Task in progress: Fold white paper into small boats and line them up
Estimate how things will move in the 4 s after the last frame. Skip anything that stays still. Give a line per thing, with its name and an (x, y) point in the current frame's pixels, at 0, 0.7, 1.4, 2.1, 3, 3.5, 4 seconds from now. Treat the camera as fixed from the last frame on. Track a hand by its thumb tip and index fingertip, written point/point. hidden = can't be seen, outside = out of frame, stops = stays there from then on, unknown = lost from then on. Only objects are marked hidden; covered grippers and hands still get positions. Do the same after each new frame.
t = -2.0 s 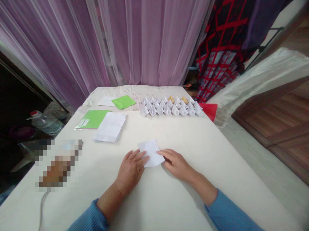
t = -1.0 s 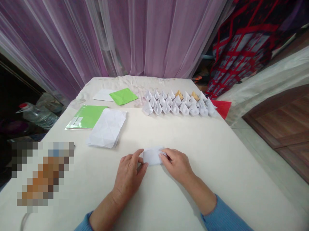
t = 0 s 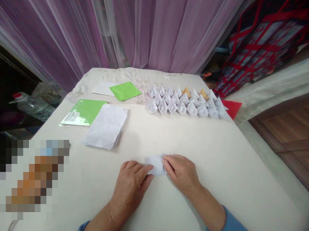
right hand: (165, 159)/(163, 162) (165, 158)/(164, 162) (165, 157)/(164, 160) (166, 156)/(165, 158) (167, 155)/(169, 162) (168, 155)/(169, 162) (169, 155)/(168, 153)

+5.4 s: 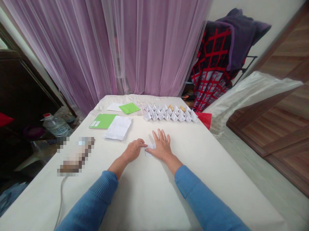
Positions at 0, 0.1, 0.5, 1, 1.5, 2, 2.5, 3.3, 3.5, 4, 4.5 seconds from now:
left hand: (140, 147)/(146, 144) (139, 147)/(146, 145) (143, 150)/(146, 145) (147, 154)/(147, 145) (146, 154)/(147, 143) (145, 154)/(146, 143) (146, 158)/(149, 152) (148, 164)/(149, 154) (149, 160)/(150, 153) (149, 159)/(148, 152) (147, 162)/(148, 159)

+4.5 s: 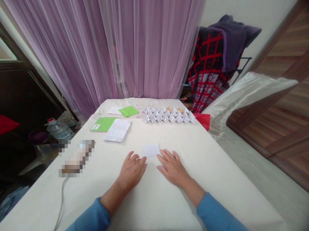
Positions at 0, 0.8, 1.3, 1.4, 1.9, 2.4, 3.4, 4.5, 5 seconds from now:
left hand: (145, 163)/(146, 161) (144, 153)/(144, 146) (141, 148)/(145, 147) (142, 148)/(145, 147) (143, 145)/(146, 144) (146, 144)/(146, 140) (141, 148)/(143, 141) (152, 162)/(151, 155) (151, 162)/(152, 154)
right hand: (158, 166)/(157, 156) (162, 162)/(160, 155) (169, 149)/(165, 144) (164, 148)/(161, 143) (151, 147)/(148, 146) (148, 149)/(146, 146) (160, 147)/(158, 144) (155, 144)/(153, 146) (155, 147)/(152, 147)

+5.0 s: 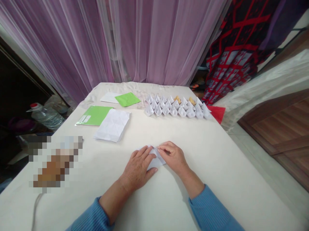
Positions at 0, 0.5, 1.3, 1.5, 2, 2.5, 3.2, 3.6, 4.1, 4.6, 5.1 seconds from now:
right hand: (160, 149)/(156, 149) (158, 152)/(154, 152) (159, 153)/(155, 153) (159, 153)/(155, 153) (158, 154)/(155, 155) (157, 155)/(155, 156) (157, 156)/(155, 157) stops

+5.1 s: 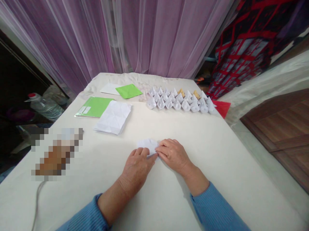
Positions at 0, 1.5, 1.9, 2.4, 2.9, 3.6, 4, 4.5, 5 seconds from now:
left hand: (151, 161)/(156, 156) (152, 162)/(154, 155) (152, 162)/(154, 155) (152, 161)/(155, 155) (152, 161)/(154, 156) (141, 142)/(141, 135) (145, 141)/(142, 137) (141, 140)/(141, 140) (142, 146)/(146, 142)
right hand: (158, 151)/(157, 153) (160, 145)/(157, 145) (160, 145)/(157, 145) (161, 145)/(157, 144) (160, 152)/(155, 153) stops

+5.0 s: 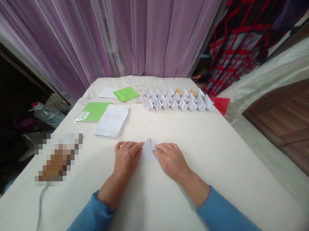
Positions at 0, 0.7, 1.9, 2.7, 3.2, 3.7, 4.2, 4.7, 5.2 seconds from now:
left hand: (140, 148)/(144, 144) (142, 149)/(148, 145) (140, 145)/(141, 145) (144, 150)/(148, 149) (147, 151)/(149, 151) stops

